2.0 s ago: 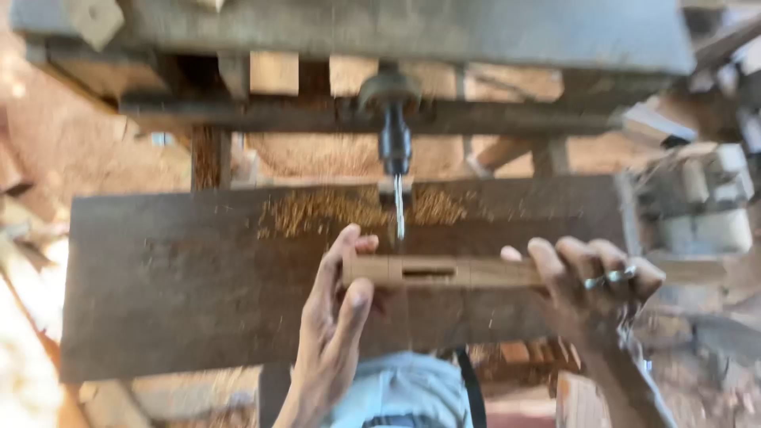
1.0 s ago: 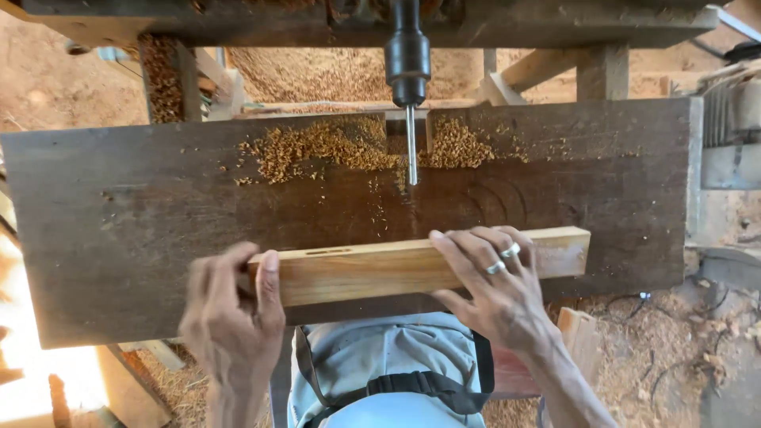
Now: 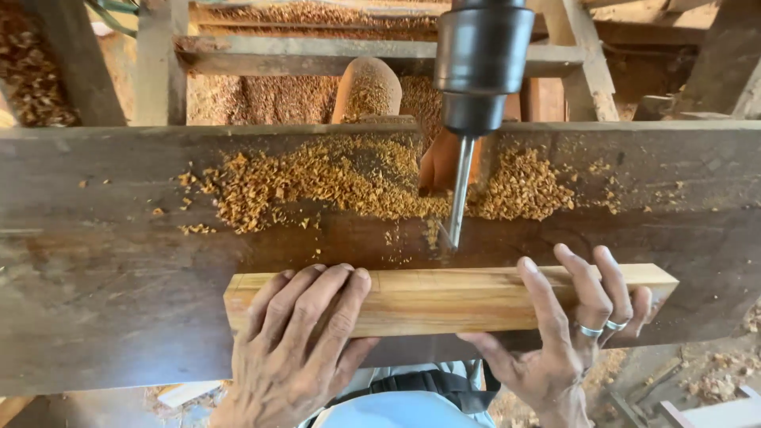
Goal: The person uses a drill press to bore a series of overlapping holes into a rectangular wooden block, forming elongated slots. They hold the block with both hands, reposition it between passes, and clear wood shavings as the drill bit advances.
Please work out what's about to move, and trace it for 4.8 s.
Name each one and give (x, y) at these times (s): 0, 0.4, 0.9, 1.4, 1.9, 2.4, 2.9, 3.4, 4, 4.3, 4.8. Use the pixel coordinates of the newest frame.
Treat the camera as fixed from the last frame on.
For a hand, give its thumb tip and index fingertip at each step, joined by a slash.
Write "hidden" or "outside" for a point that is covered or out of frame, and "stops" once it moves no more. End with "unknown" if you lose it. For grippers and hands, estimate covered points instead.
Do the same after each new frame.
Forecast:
rectangular wooden block: (446, 301) (449, 291) (449, 285) (448, 282) (454, 278) (452, 275) (454, 273) (456, 272) (455, 267) (451, 275) (446, 295)
left hand: (372, 334)/(360, 275) (388, 323)/(368, 270) (387, 315)/(368, 263) (386, 314)/(369, 259) (386, 308)/(369, 260) (387, 303)/(371, 258) (387, 307)/(372, 255) (386, 305)/(371, 251) (381, 298)/(370, 245) (385, 317)/(364, 259) (382, 328)/(361, 272)
right hand: (456, 338)/(525, 269) (467, 321)/(519, 266) (464, 313)/(519, 258) (464, 311)/(517, 256) (471, 308)/(520, 257) (468, 310)/(514, 260) (469, 305)/(516, 252) (472, 302)/(518, 248) (473, 298)/(520, 245) (476, 313)/(523, 249) (462, 330)/(509, 270)

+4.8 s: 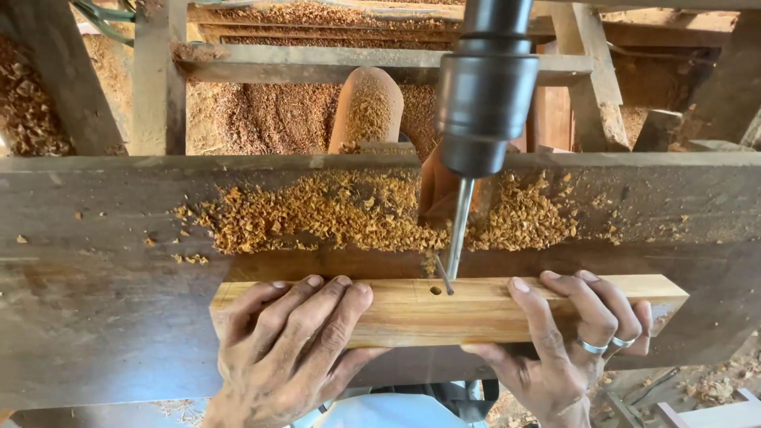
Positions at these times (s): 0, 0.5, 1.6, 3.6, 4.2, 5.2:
rectangular wooden block: (446, 311) (447, 304) (438, 298) outside (446, 373) (442, 349)
left hand: (380, 343)/(359, 289) (379, 336)/(358, 284) (371, 323)/(358, 276) (484, 397)/(456, 347) (278, 194)/(264, 175) (365, 384)/(330, 324)
right hand: (461, 347)/(512, 286) (462, 339)/(516, 280) (460, 334)/(511, 278) outside/(598, 420) (456, 410)/(507, 343) (455, 387)/(520, 323)

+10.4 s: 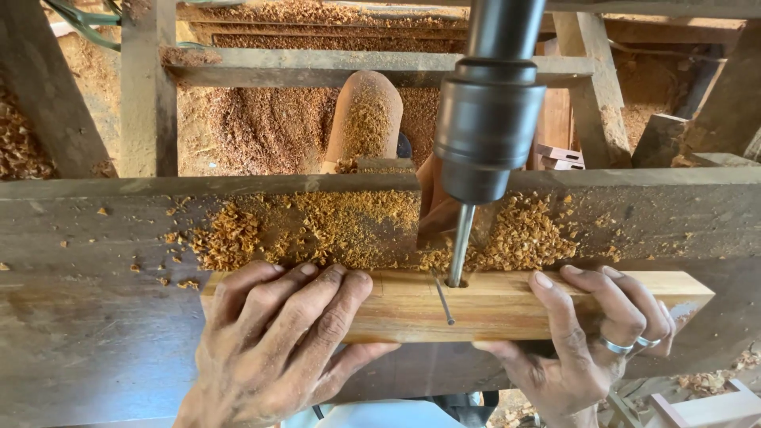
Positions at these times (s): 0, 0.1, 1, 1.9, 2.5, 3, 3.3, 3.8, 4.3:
rectangular wooden block: (454, 307) (456, 305) (453, 308) (440, 323) (433, 320) (429, 311) (428, 310) stops
left hand: (387, 342)/(361, 279) (385, 338)/(359, 275) (378, 342)/(349, 280) (372, 355)/(338, 297) (369, 349)/(337, 296) (370, 342)/(338, 291) (369, 342)/(337, 291) (368, 336)/(337, 287) (368, 330)/(336, 282)
right hand: (479, 343)/(537, 282) (481, 342)/(538, 278) (476, 343)/(535, 280) (466, 358)/(538, 300) (465, 355)/(532, 297) (463, 344)/(533, 289) (461, 345)/(534, 287) stops

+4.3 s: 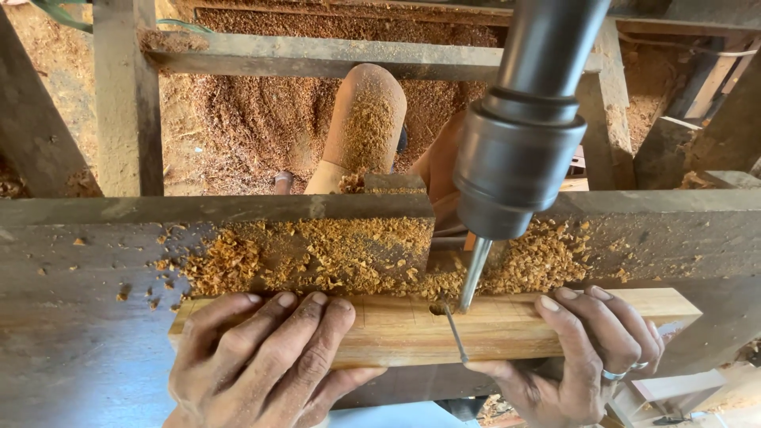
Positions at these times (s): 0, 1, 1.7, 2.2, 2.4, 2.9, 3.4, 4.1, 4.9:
rectangular wooden block: (433, 329) (449, 349) (445, 340) (447, 341) (447, 341) (448, 341) (451, 339) stops
left hand: (372, 355)/(339, 307) (376, 382)/(351, 324) (373, 374)/(347, 315) (376, 371)/(352, 313) (378, 371)/(350, 312) stops
right hand: (472, 367)/(548, 308) (473, 384)/(550, 324) (470, 376)/(548, 316) (475, 378)/(554, 318) (477, 379)/(553, 316) (478, 382)/(556, 318) (482, 376)/(554, 313) (483, 377)/(553, 313) (483, 369)/(555, 304)

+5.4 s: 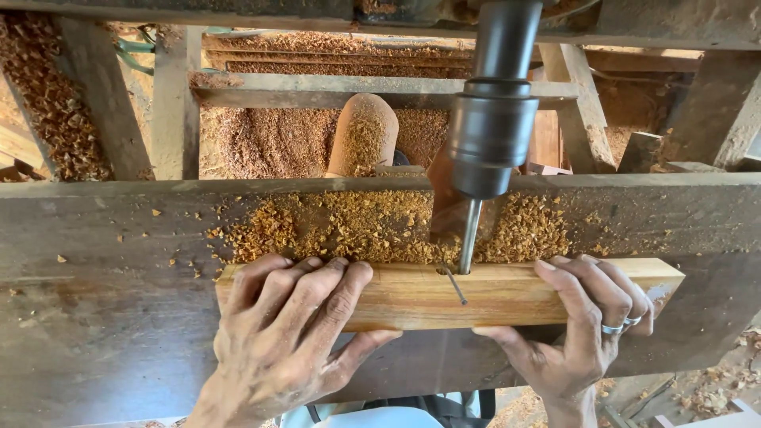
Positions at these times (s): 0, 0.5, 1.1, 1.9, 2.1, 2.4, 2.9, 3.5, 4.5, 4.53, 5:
rectangular wooden block: (447, 295) (447, 294) (462, 296) (439, 323) (440, 321) (440, 317) (437, 316) (431, 311) (434, 306) (435, 302) (432, 325)
left hand: (387, 330)/(359, 268) (388, 329)/(361, 266) (403, 328)/(381, 267) (388, 359)/(355, 295) (391, 356)/(360, 294) (388, 355)/(357, 294) (390, 348)/(356, 291) (389, 342)/(357, 290) (389, 334)/(355, 277) (388, 334)/(354, 276) (393, 360)/(358, 299)
right hand: (473, 329)/(543, 268) (475, 329)/(543, 268) (496, 329)/(563, 272) (465, 355)/(529, 300) (464, 356)/(526, 300) (465, 347)/(527, 295) (462, 347)/(526, 294) (465, 342)/(526, 289) (472, 338)/(532, 285) (472, 336)/(531, 281) (463, 358)/(527, 301)

